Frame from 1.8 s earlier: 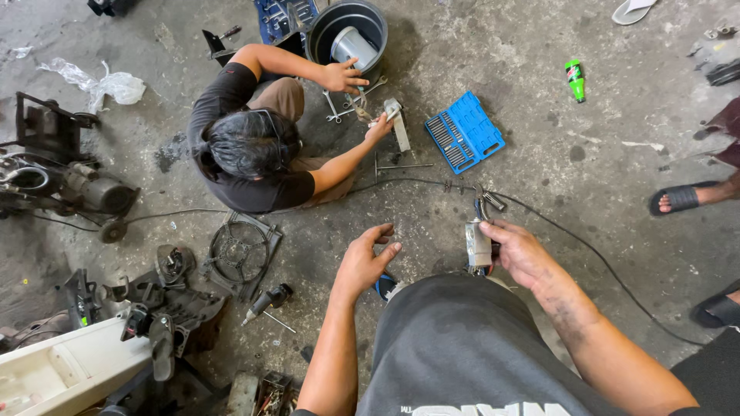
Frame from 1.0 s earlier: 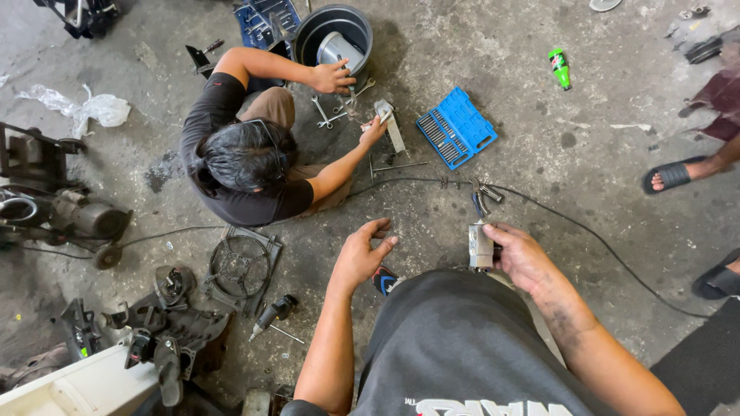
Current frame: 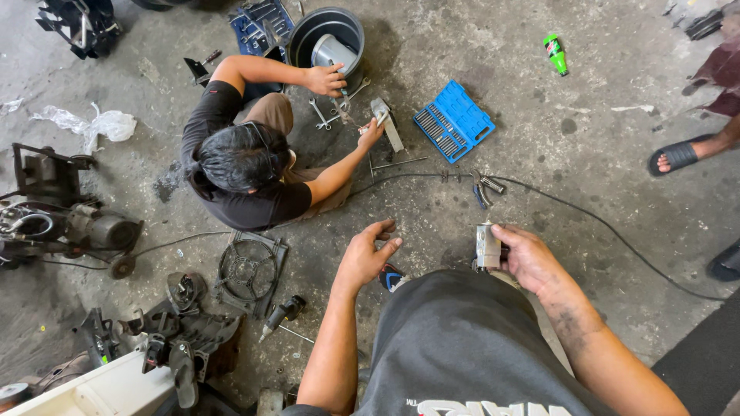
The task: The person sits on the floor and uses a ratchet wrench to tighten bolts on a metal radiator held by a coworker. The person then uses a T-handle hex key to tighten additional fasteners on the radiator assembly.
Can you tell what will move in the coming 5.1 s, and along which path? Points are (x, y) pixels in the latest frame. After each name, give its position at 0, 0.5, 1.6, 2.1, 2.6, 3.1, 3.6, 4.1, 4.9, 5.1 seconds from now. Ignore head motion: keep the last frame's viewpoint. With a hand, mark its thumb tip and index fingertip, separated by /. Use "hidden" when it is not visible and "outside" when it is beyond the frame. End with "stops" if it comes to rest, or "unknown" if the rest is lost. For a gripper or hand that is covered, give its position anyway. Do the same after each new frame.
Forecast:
silver valve block with yellow label: (488, 246) (489, 244) (483, 242) (479, 244) (440, 203) (420, 179) (426, 154) (447, 145) (415, 170) (409, 175)
left hand: (400, 241)/(392, 221) (401, 236)/(392, 218) (395, 238)/(386, 219) (390, 239)/(382, 221) (364, 238)/(358, 221) (392, 254)/(385, 245) (482, 276)/(472, 293) (466, 249)/(459, 246) (403, 185)/(393, 173) (396, 194)/(385, 185)
right hand: (495, 227)/(487, 231) (496, 225)/(485, 229) (491, 222)/(481, 226) (485, 225)/(476, 227) (445, 195)/(441, 192) (424, 178)/(421, 179) (430, 150)/(426, 151) (452, 143)/(447, 145) (421, 170)/(413, 165) (416, 174)/(408, 169)

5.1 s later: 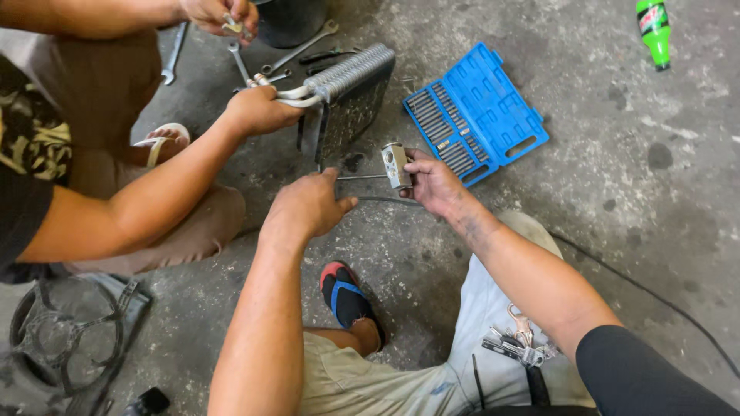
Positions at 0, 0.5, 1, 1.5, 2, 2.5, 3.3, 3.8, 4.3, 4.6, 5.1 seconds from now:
silver valve block with yellow label: (395, 166) (407, 176) (405, 178) (397, 179) (407, 176) stops
left hand: (353, 203)/(331, 176) (350, 218)/(327, 185) (360, 222)/(338, 190) (364, 228)/(343, 195) (368, 226)/(348, 195) (369, 231)/(346, 199) stops

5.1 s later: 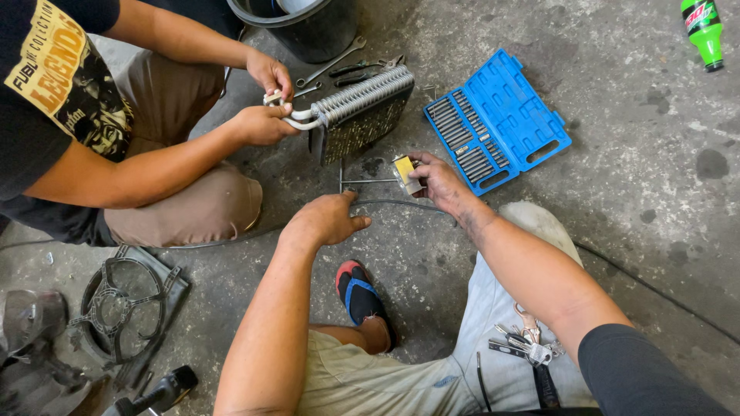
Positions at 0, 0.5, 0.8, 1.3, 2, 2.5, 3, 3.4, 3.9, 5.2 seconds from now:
silver valve block with yellow label: (407, 174) (408, 174) (407, 174) (407, 175) (406, 178) (397, 173) (375, 163) (356, 157) (284, 73) (284, 73)
left hand: (367, 224)/(351, 195) (368, 223)/(351, 193) (369, 222)/(352, 192) (367, 223)/(351, 194) (369, 227)/(352, 196) (367, 226)/(351, 199) (363, 227)/(352, 179) (361, 226)/(347, 199) (362, 223)/(347, 194) (372, 225)/(359, 197)
right hand: (412, 173)/(405, 157) (413, 172)/(406, 157) (413, 173)/(405, 157) (410, 174)/(404, 158) (410, 177)/(403, 161) (403, 172)/(398, 158) (385, 166)/(381, 150) (375, 166)/(373, 153) (479, 165)/(481, 162) (491, 207)/(501, 211)

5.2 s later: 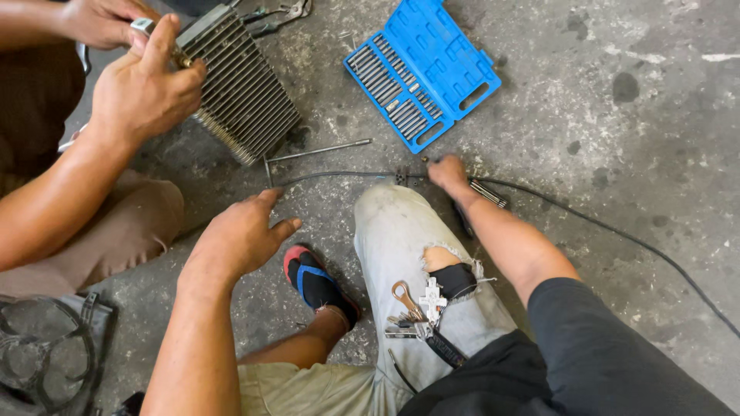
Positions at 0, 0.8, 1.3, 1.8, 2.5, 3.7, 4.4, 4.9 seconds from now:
folding hex key set: (488, 194) (470, 194) (487, 199) (397, 189) (344, 216) (352, 210) (353, 205) (278, 128)
left hand: (295, 225)/(274, 192) (296, 155)/(304, 161) (265, 161)/(270, 164) (240, 159)/(249, 160) (247, 147)/(258, 153) (259, 166)/(274, 173) (269, 122)/(288, 141) (219, 40)/(242, 35)
right hand: (428, 163)/(438, 165) (466, 196)/(478, 189) (478, 211)/(483, 214) (393, 214)/(395, 163) (342, 238)/(328, 181) (346, 229)/(342, 194) (348, 229)/(335, 176) (276, 150)/(255, 102)

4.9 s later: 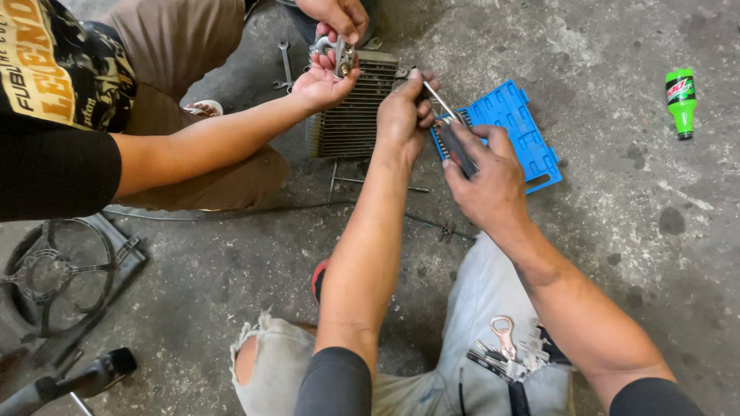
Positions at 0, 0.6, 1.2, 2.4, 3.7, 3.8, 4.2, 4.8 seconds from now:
folding hex key set: (456, 148) (404, 119) (407, 115) (396, 85) (407, 86) (394, 90) (415, 92) (405, 81)
left hand: (415, 71)/(431, 76) (380, 68)/(392, 67) (335, 55)/(355, 53) (383, 68)/(403, 54) (386, 59)/(402, 58) (387, 59)/(403, 59) (388, 60)/(404, 57) (391, 50)/(417, 47)
right hand: (448, 163)/(456, 123) (400, 137)/(397, 101) (403, 139)/(399, 100) (389, 94)/(392, 80) (417, 90)/(444, 78) (406, 125)/(402, 70) (414, 101)/(437, 74) (417, 109)/(421, 73)

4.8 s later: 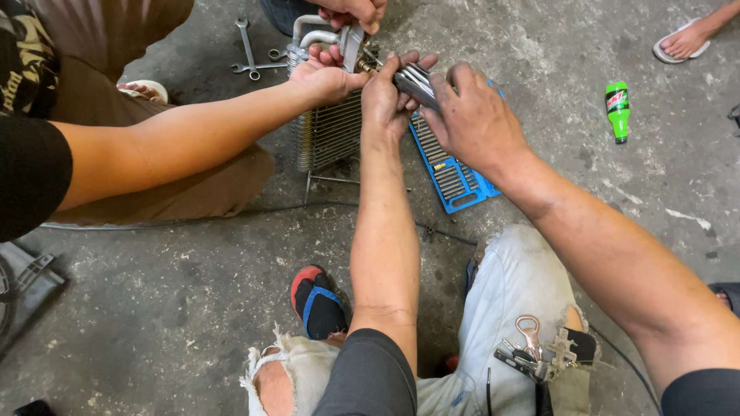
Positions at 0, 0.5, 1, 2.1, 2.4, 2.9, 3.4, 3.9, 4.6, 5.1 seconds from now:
folding hex key set: (419, 88) (409, 92) (415, 94) (425, 105) (426, 105) (425, 114) (425, 106) (418, 128) (416, 120) (425, 121)
left hand: (389, 52)/(414, 53) (378, 59)/(400, 61) (365, 66)/(396, 61) (389, 59)/(407, 67) (387, 65)/(420, 72) (401, 68)/(422, 80) (402, 74)/(422, 88) (398, 76)/(424, 89) (388, 78)/(414, 88) (400, 81)/(418, 86)
right hand: (428, 118)/(437, 82) (411, 116)/(425, 85) (429, 92)/(440, 82) (424, 112)/(458, 79) (438, 85)/(415, 104) (440, 107)/(432, 123) (445, 100)/(470, 68) (435, 116)/(434, 118) (416, 132)/(433, 104) (425, 137)/(439, 113)

